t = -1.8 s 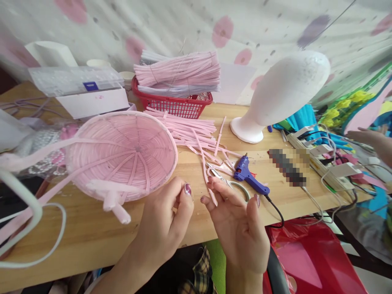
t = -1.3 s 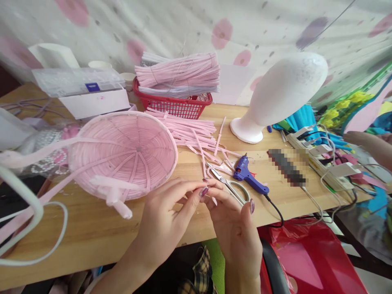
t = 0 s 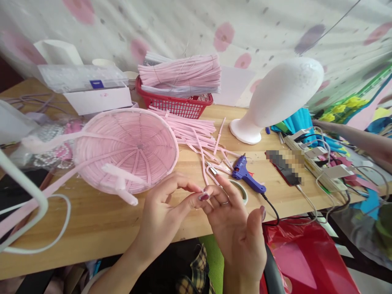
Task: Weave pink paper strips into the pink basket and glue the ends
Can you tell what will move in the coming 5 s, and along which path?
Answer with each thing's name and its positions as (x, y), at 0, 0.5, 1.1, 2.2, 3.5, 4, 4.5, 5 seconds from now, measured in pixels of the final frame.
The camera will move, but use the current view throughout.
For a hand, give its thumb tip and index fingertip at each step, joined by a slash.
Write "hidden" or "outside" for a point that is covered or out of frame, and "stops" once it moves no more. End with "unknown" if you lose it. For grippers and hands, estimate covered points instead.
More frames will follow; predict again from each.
left hand: (201, 192)/(200, 194) (191, 194)/(193, 199) (187, 192)/(185, 180) (240, 204)/(248, 186) (264, 209)/(262, 207) (218, 147)/(224, 178) (217, 168)/(212, 150) (197, 164)/(223, 156)
right hand: (265, 205)/(222, 178) (271, 227)/(226, 179) (198, 174)/(186, 171) (219, 151)/(217, 159) unknown

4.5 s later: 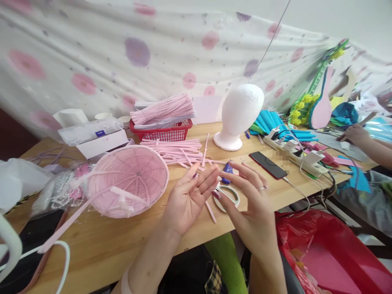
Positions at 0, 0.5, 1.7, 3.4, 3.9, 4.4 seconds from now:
pink woven basket: (129, 180) (129, 180) (129, 180) (129, 180) (129, 180) (140, 171)
left hand: (199, 176)/(197, 163) (182, 176)/(202, 165) (245, 230)/(236, 178) unknown
right hand: (220, 191)/(219, 178) (195, 189)/(188, 192) (231, 168)/(197, 153) (236, 169)/(239, 199) (241, 190)/(242, 175) (211, 161)/(221, 158)

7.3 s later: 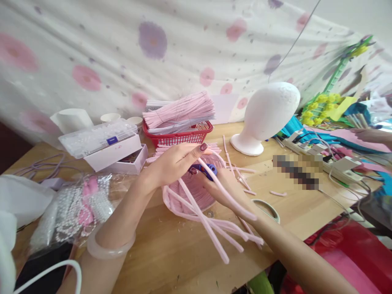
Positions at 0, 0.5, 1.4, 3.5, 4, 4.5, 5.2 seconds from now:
pink woven basket: (191, 186) (193, 186) (191, 184) (180, 171) stops
blue hot glue gun: (204, 170) (204, 168) (201, 169) (208, 182) (208, 183) (208, 184) (230, 147)
right hand: (197, 173)/(198, 178) (194, 170)/(197, 177) (192, 171)/(196, 177) (204, 184)/(202, 193) (204, 185)/(199, 192) (204, 186)/(200, 192) (224, 145)/(221, 159)

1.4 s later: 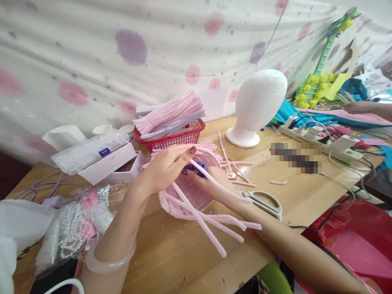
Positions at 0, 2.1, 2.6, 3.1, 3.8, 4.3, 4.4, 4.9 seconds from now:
pink woven basket: (187, 185) (175, 174) stops
blue hot glue gun: (197, 168) (205, 179) (204, 181) (205, 181) (219, 143) (218, 154) (216, 156) (210, 153)
long translucent glue stick: hidden hidden hidden hidden (242, 50) (296, 30) hidden (314, 72)
right hand: (188, 171)/(193, 177) (199, 183)/(200, 192) (198, 184)/(196, 191) (199, 185)/(197, 192) (212, 142)/(213, 156) (208, 159)/(215, 170) (205, 162)/(215, 173) (197, 159)/(206, 169)

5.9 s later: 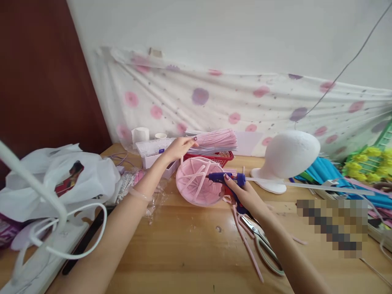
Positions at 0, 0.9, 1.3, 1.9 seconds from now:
pink woven basket: (200, 181) (211, 198) stops
blue hot glue gun: (228, 179) hidden hidden (225, 196)
long translucent glue stick: (303, 186) hidden hidden (300, 219)
left hand: (199, 137)/(199, 146) (222, 169)/(231, 171) (234, 167)/(222, 181) (234, 169)/(220, 180)

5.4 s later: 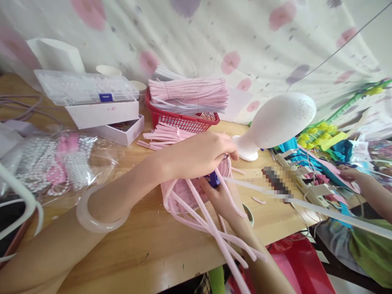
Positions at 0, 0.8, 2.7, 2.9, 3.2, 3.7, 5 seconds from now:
blue hot glue gun: (210, 178) (209, 180) (210, 183) (209, 182) (208, 185) (207, 186) (209, 197)
long translucent glue stick: (303, 205) (297, 216) (298, 209) (298, 211) (297, 212) (287, 211) (301, 231)
left hand: (221, 153)/(237, 162) (216, 155)/(238, 166) (234, 167)/(236, 177) (234, 168)/(234, 179) (230, 166)/(236, 175) (231, 169)/(234, 178) (233, 174)/(235, 182)
right hand: (199, 177)/(200, 184) (199, 181)/(205, 193) (200, 182)/(202, 190) (201, 182)/(202, 191) (200, 186)/(202, 197) (198, 186)/(197, 189) (202, 200)/(197, 206)

